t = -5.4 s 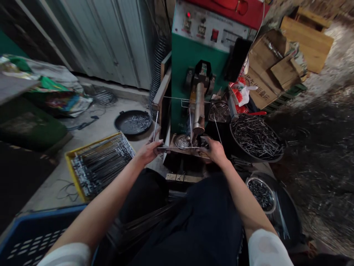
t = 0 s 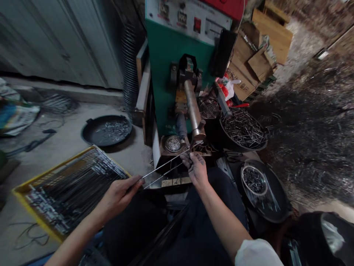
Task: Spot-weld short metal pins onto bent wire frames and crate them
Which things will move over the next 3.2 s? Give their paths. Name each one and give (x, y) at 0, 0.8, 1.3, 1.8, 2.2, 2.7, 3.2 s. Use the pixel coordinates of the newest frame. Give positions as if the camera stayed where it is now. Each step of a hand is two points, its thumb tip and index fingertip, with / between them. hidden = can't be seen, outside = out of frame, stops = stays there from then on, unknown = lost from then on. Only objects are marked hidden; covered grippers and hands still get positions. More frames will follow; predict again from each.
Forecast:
rectangular bent wire frame: hidden (175, 162) (189, 163) (201, 163) (203, 160) (194, 154) (195, 151)
short metal pin: (189, 151) (196, 147) hidden hidden hidden hidden hidden
short metal pin: hidden hidden hidden hidden (229, 165) (187, 161) (190, 156)
right hand: (190, 152)/(192, 155) (197, 150)/(196, 153) (254, 173)/(256, 174) (259, 180)/(259, 180) (228, 169)/(228, 170) (188, 161)/(188, 163) (190, 157)/(191, 159)

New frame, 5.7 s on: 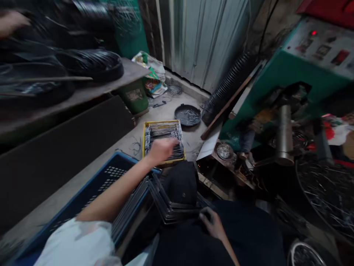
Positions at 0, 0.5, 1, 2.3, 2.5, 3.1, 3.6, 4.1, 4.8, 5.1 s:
stack of bent wire frames: (177, 203) (176, 203) (177, 203) (174, 204) (175, 203) (174, 205) (177, 193) (189, 196) (178, 196) (176, 199)
blue plastic crate: (100, 203) (100, 203) (100, 203) (85, 212) (79, 213) (87, 218) stops
right hand: (200, 214)/(200, 216) (199, 213)/(200, 218) (201, 213)/(203, 211) (196, 217)/(199, 208) (195, 217)/(197, 209) unknown

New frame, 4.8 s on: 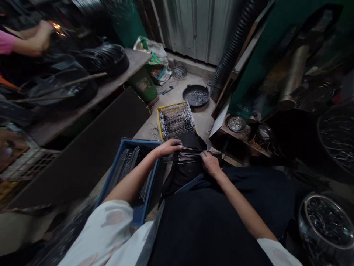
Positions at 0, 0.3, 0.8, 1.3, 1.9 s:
rectangular bent wire frame: hidden (194, 150) (197, 147) (203, 145) (224, 148)
left hand: (184, 147)/(180, 150) (185, 147)/(181, 149) (186, 139)/(183, 142) (190, 133)/(186, 135) (221, 137)/(218, 137)
right hand: (203, 158)/(200, 156) (202, 157)/(200, 156) (193, 172)/(192, 170) (214, 175)/(213, 172) (215, 174)/(214, 170)

